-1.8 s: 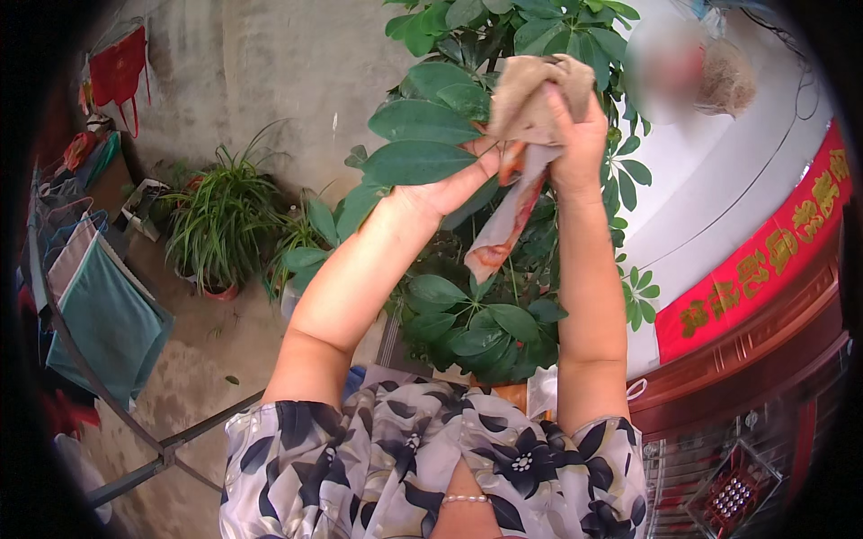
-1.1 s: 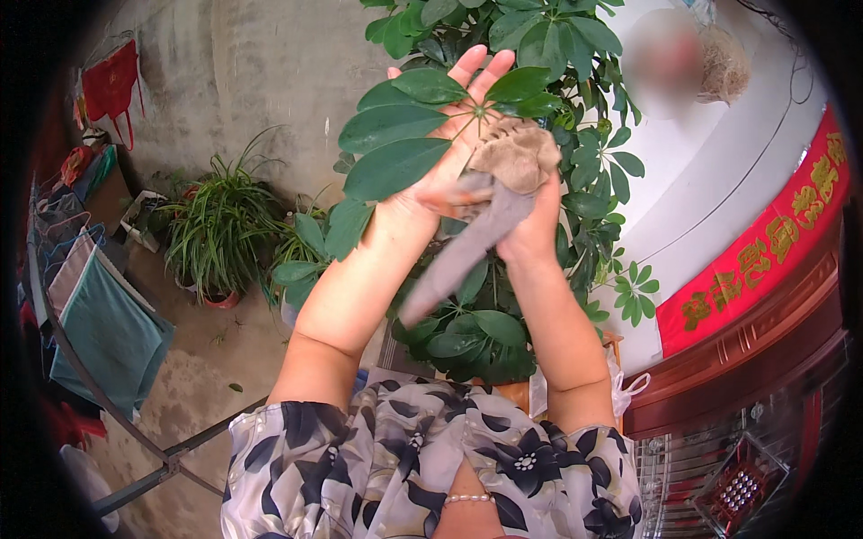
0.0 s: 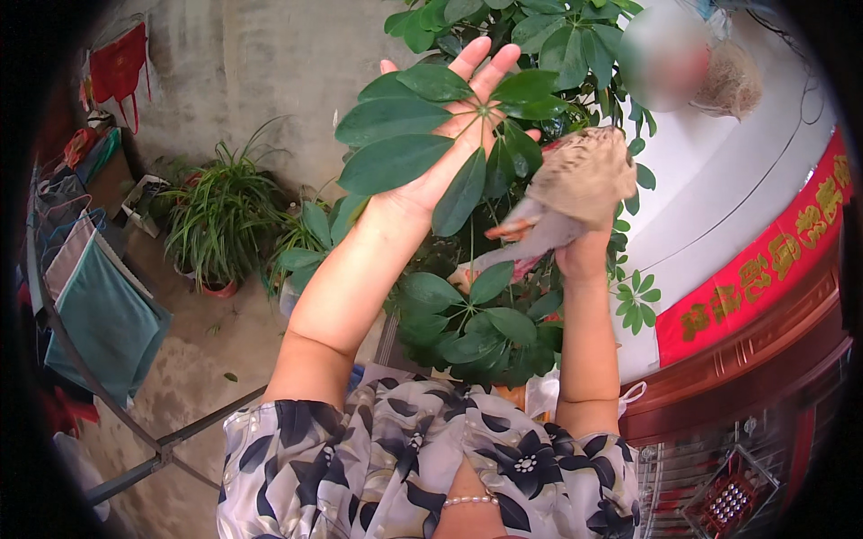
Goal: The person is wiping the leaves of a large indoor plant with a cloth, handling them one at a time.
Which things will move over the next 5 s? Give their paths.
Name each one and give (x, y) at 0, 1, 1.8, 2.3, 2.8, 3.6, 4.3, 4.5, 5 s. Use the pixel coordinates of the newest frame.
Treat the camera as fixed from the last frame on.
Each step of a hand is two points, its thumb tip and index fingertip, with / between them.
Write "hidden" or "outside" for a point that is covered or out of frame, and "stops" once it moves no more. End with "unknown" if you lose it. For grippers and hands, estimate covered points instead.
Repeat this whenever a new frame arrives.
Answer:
beige cloth with red floral print: (577, 189) (577, 228) (537, 219) (650, 204) (473, 269) (498, 177) (458, 165) (446, 239) (547, 198)
left hand: (388, 61)/(490, 41) (406, 64)/(490, 42) (394, 72)/(511, 62) (416, 69)/(506, 53) (400, 75)/(483, 46) (470, 103)/(542, 98) (480, 130)/(547, 114) (438, 113)/(533, 104) (443, 93)/(559, 122)
right hand: (580, 188)/(580, 146) (590, 213)/(610, 177) (507, 217)/(516, 185) (600, 186)/(616, 165) (457, 275)/(459, 233) (480, 245)/(492, 187) (428, 241)/(419, 184) (440, 289)/(421, 255) (530, 226)/(531, 193)

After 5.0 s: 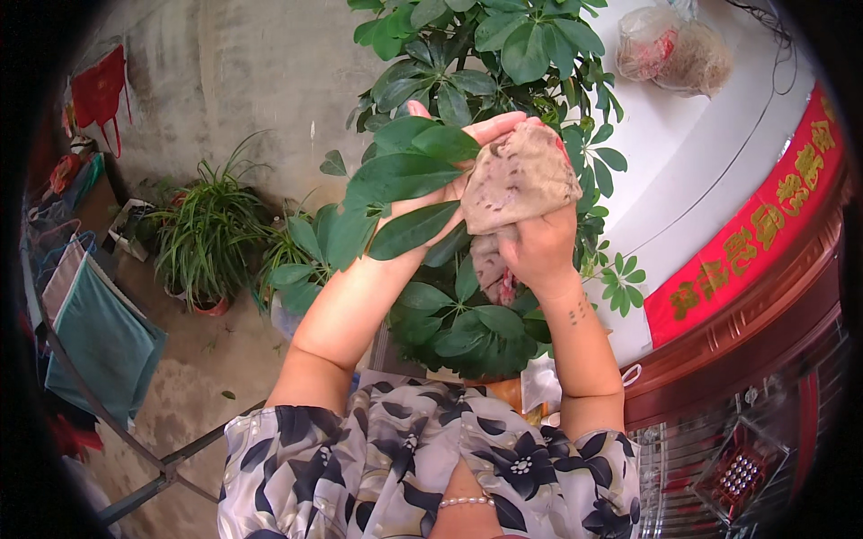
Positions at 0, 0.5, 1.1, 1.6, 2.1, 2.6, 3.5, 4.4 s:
beige cloth with red floral print: (516, 186) (592, 159) (509, 125) (520, 290) (481, 226) (490, 231) (471, 184) (440, 192)
left hand: (408, 96)/(521, 113) (498, 206)/(502, 152) (521, 305)/(514, 234) (468, 214)/(480, 181) (419, 129)/(431, 123) (434, 71)/(453, 67) (423, 85)/(441, 86) (407, 68)/(432, 53)
right hand: (503, 215)/(499, 182) (590, 174)/(595, 142) (524, 124)/(504, 82) (478, 244)/(449, 236) (512, 242)/(474, 225) (522, 249)/(491, 233) (504, 178)/(447, 148) (467, 197)/(442, 187)

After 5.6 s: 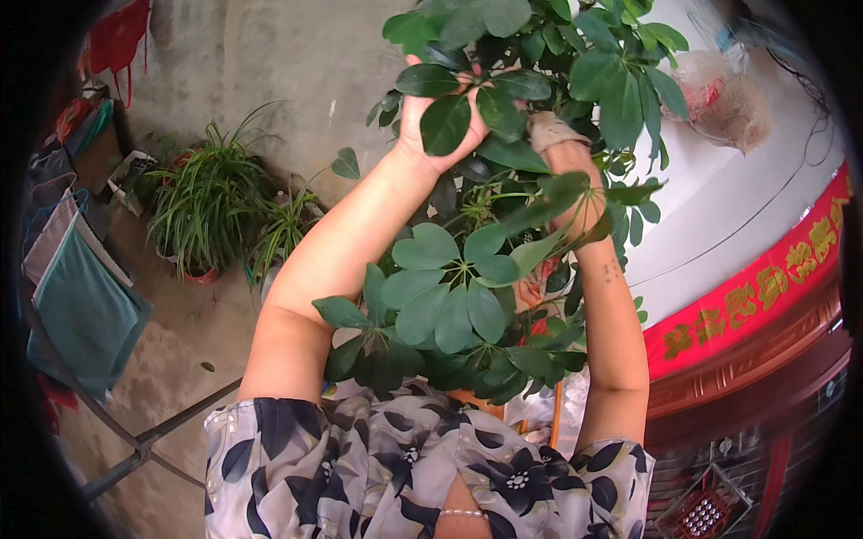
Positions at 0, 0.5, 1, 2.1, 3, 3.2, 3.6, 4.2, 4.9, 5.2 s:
beige cloth with red floral print: (549, 133) (537, 108) (565, 108) (553, 127) (499, 94) (528, 150) (551, 140) (511, 144) (530, 177) (545, 179)
left hand: (415, 52)/(484, 63) (428, 60)/(480, 70) (434, 65)/(502, 82) (440, 20)/(523, 45) (426, 15)/(511, 36) (415, 13)/(506, 42) (497, 23)/(534, 60) (464, 17)/(514, 45) (469, 56)/(486, 69) (504, 59)/(505, 40)
right hand: (540, 158)/(542, 119) (518, 142)/(508, 107) (546, 129)/(544, 97) (560, 123)/(546, 97) (457, 133)/(445, 96) (559, 139)/(530, 118) (567, 141)/(572, 112) (501, 63)/(501, 53) (520, 118)/(514, 102) (534, 138)/(541, 131)

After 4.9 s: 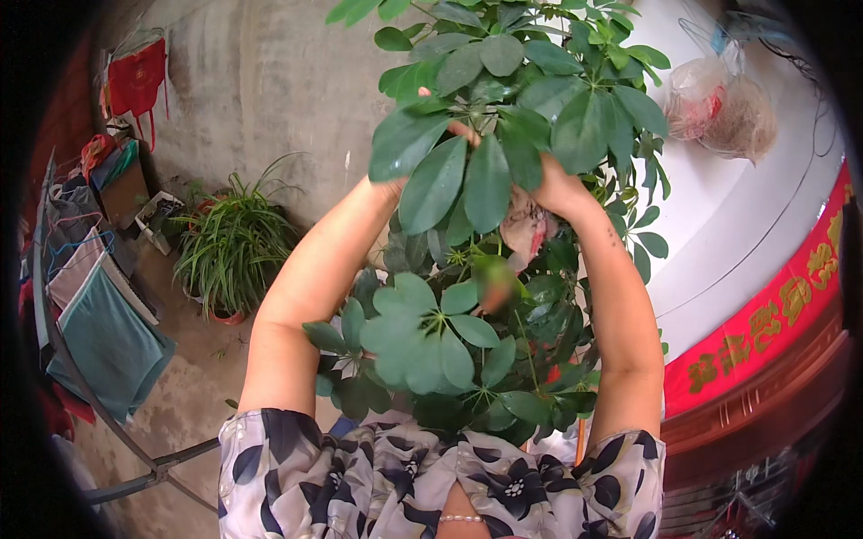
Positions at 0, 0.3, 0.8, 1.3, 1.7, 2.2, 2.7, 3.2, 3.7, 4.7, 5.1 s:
beige cloth with red floral print: (526, 226) (535, 230) (659, 219) (680, 130) (545, 90) (469, 173) (564, 246) (441, 157) (539, 163) (562, 204) (583, 194)
left hand: (451, 109)/(470, 120) (490, 106)/(491, 84) (480, 30)/(507, 36) (564, 23)/(562, 48) outside/(550, 9) (429, 94)/(513, 87) (415, 90)/(509, 86) (449, 100)/(517, 99) (414, 98)/(494, 91) (444, 91)/(509, 104) (442, 93)/(502, 104)
right hand: (510, 166)/(503, 150) (520, 189)/(528, 180) (683, 124)/(672, 100) outside outside (466, 229)/(469, 181) (571, 191)/(558, 152) (451, 183)/(449, 170) (556, 92)/(535, 86) (547, 142)/(554, 112) (584, 128)/(593, 96)

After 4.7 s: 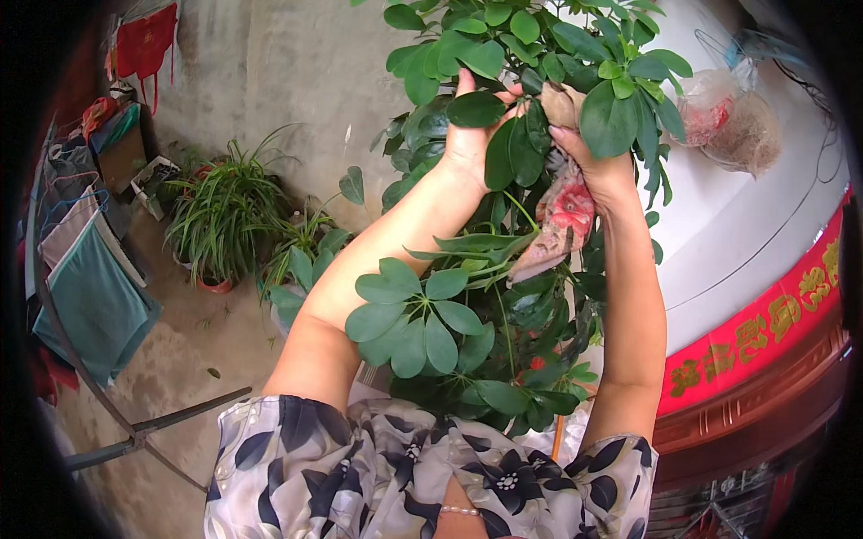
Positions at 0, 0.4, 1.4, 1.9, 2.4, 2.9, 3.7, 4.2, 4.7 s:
beige cloth with red floral print: (564, 189) (586, 179) (570, 197) (516, 200) (562, 155) (549, 162) (530, 162) (549, 213) (591, 168)
left hand: (457, 67)/(521, 86) (456, 69)/(514, 87) (434, 72)/(523, 76) (511, 82)/(534, 93) (472, 65)/(508, 73) (498, 82)/(523, 89) (492, 85)/(521, 89) (496, 89)/(512, 77) (555, 263)/(570, 215)
right hand: (554, 126)/(565, 99) (594, 115)/(605, 85) (548, 129)/(545, 116) (469, 99)/(477, 87) (609, 46)/(585, 41) (536, 88)/(541, 62) (538, 114)/(537, 79) (573, 177)/(560, 141) (628, 141)/(605, 102)

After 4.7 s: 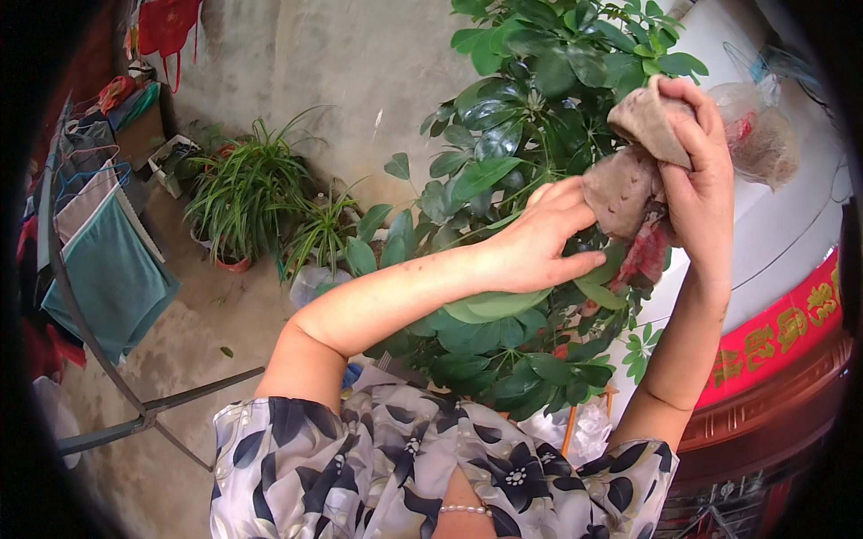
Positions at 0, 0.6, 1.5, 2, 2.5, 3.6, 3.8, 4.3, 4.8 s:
beige cloth with red floral print: (636, 168) (543, 183) (524, 194) (567, 224) (625, 284) (382, 303) (450, 268) (416, 280) (393, 341)
left hand: (597, 254)/(613, 211) (609, 441)/(615, 479) (493, 360)/(503, 362) (347, 279)/(325, 238) (451, 320)/(478, 277) (449, 241)/(471, 282) (441, 240)/(464, 288) (423, 224)/(458, 258) (467, 250)/(493, 288)
right hand: (670, 148)/(653, 110) (575, 193)/(545, 161) (537, 201)/(517, 163) (561, 251)/(557, 218) (613, 288)/(653, 256) (388, 312)/(396, 287) (449, 278)/(464, 264) (391, 276)/(424, 278) (403, 344)/(436, 349)

